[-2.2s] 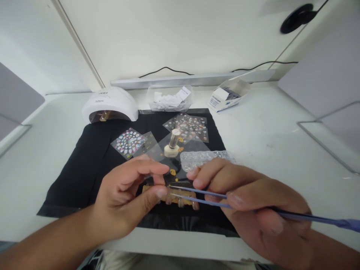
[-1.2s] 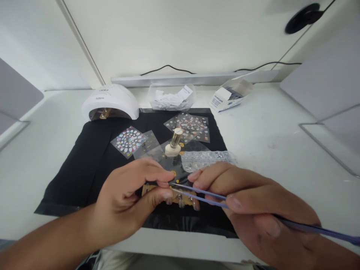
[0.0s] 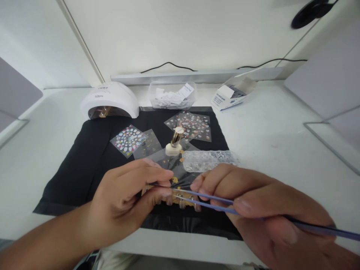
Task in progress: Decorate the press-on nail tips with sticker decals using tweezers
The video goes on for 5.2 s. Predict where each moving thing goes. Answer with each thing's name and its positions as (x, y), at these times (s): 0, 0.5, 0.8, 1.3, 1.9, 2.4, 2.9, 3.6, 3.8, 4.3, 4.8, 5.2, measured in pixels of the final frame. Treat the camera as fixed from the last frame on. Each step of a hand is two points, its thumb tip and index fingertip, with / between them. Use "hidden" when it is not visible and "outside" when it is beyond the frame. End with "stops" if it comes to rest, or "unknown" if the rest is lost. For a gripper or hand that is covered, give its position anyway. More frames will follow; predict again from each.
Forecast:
purple tweezers: (267, 215) (264, 214) (264, 213) (255, 216) (251, 206) (256, 206) (257, 210) (254, 217) (252, 218) (251, 217) (249, 215) (250, 214)
left hand: (170, 190)/(182, 179) (173, 196)/(183, 179) (173, 197)/(181, 179) (166, 187)/(178, 178) (164, 185)/(175, 183) (164, 187)/(176, 191) (167, 194)/(178, 190) (164, 188)/(176, 185) (165, 189)/(176, 186) (169, 190)/(177, 189) (169, 192)/(177, 191) (168, 191)/(177, 184)

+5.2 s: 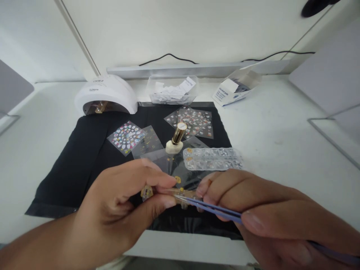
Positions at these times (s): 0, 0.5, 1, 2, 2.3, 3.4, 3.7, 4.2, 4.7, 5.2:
purple tweezers: (270, 229) (269, 215) (262, 203) (190, 168) (184, 166) (183, 167) (180, 165) stops
clear sticker sheet with gold decals: (180, 164) (178, 160) (130, 132) (127, 137) stops
left hand: (169, 194)/(179, 188) (172, 194)/(180, 178) (126, 138)/(125, 128) (144, 199)/(149, 181) (146, 197)/(147, 188) (147, 197)/(147, 188) (146, 196)/(146, 187) (146, 196)/(146, 188) (146, 197)/(147, 186) (140, 199)/(142, 192)

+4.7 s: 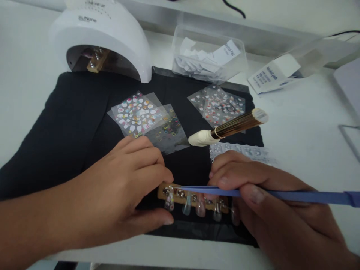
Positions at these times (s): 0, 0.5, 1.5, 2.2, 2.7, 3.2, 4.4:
purple tweezers: (271, 195) (272, 195) (271, 199) (285, 207) hidden hidden hidden
left hand: (168, 204)/(170, 190) (162, 208)/(167, 201) (163, 208)/(170, 199) (167, 188)/(171, 198) (173, 185)/(176, 195) (172, 190)/(174, 198) (149, 194)/(188, 197)
right hand: (240, 185)/(221, 190) (241, 187)/(221, 194) (243, 187)/(225, 191) (308, 190)/(278, 198) unknown

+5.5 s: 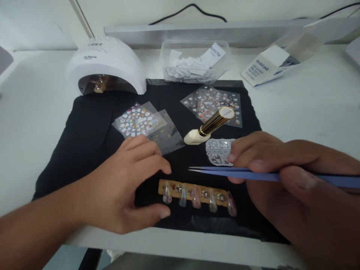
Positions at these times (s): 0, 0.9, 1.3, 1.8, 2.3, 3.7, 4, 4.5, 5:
purple tweezers: (278, 177) (282, 180) (262, 181) (258, 177) (256, 177) (268, 177) (271, 178) (273, 177) (275, 177)
left hand: (163, 202)/(169, 175) (127, 131)/(138, 132) (141, 147)/(150, 146) (170, 206)/(172, 182) (172, 200)/(169, 186) (157, 173)/(173, 188) (160, 175)/(172, 189) (162, 175)/(171, 189) (157, 175)/(167, 191)
right hand: (282, 153)/(261, 174) (247, 173)/(226, 175) (221, 171)/(207, 187) (220, 171)/(206, 190) (219, 168)/(206, 189) (261, 166)/(236, 173) (263, 166)/(237, 175) (257, 168)/(233, 175) (257, 171)/(233, 175)

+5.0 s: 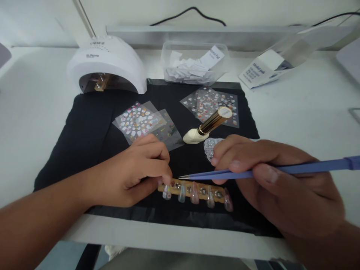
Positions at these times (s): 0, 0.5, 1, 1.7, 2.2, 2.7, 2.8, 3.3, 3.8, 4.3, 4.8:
purple tweezers: (270, 171) (269, 171) (271, 172) (294, 174) hidden (313, 181) (307, 182) (309, 184) (292, 180) (315, 185) hidden
clear sticker sheet with gold decals: (138, 122) (138, 122) (138, 122) (138, 122) (138, 122) (138, 122) (138, 122) (138, 122) (148, 114) (141, 107) hidden
left hand: (158, 172)/(167, 188) (159, 174)/(169, 189) (157, 174)/(168, 187) (133, 133)/(144, 132) (116, 117)/(113, 100) (139, 134)/(136, 108) (139, 133)/(135, 107) (138, 128)/(134, 115) (143, 126)/(137, 101) (134, 117)/(131, 90) (188, 169)/(189, 166)
right hand: (254, 167)/(232, 170) (251, 165)/(231, 171) (254, 165)/(233, 170) (285, 169)/(252, 171) (293, 166)/(267, 174) (283, 169)/(255, 180) (282, 169)/(252, 180) (294, 171)/(249, 179) (281, 168)/(242, 176) (298, 174)/(256, 181) unknown

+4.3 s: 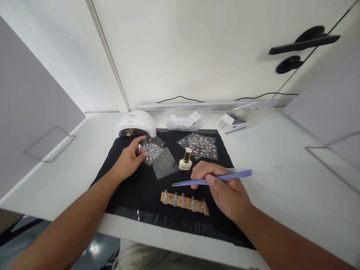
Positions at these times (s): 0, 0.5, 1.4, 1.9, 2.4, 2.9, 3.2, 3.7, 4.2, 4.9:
purple tweezers: (213, 179) (249, 200) (227, 184) (231, 187) (229, 187) (220, 192) (217, 191) (210, 187) stops
clear sticker sheet with gold decals: (151, 148) (187, 162) (186, 164) (187, 165) (186, 165) (182, 163) stops
left hand: (146, 152)/(146, 138) (168, 174)/(166, 170) (170, 189)/(172, 167) (169, 192)/(170, 173) (169, 190)/(175, 177) (167, 181)/(173, 172) stops
right hand: (206, 175)/(197, 181) (255, 199)/(233, 201) (228, 183)/(211, 182) (229, 190)/(211, 185) (228, 189)/(208, 185) (221, 195)/(201, 188) (218, 197)/(200, 188) (214, 191)/(196, 185) (214, 194)/(196, 186) (213, 197)/(196, 185)

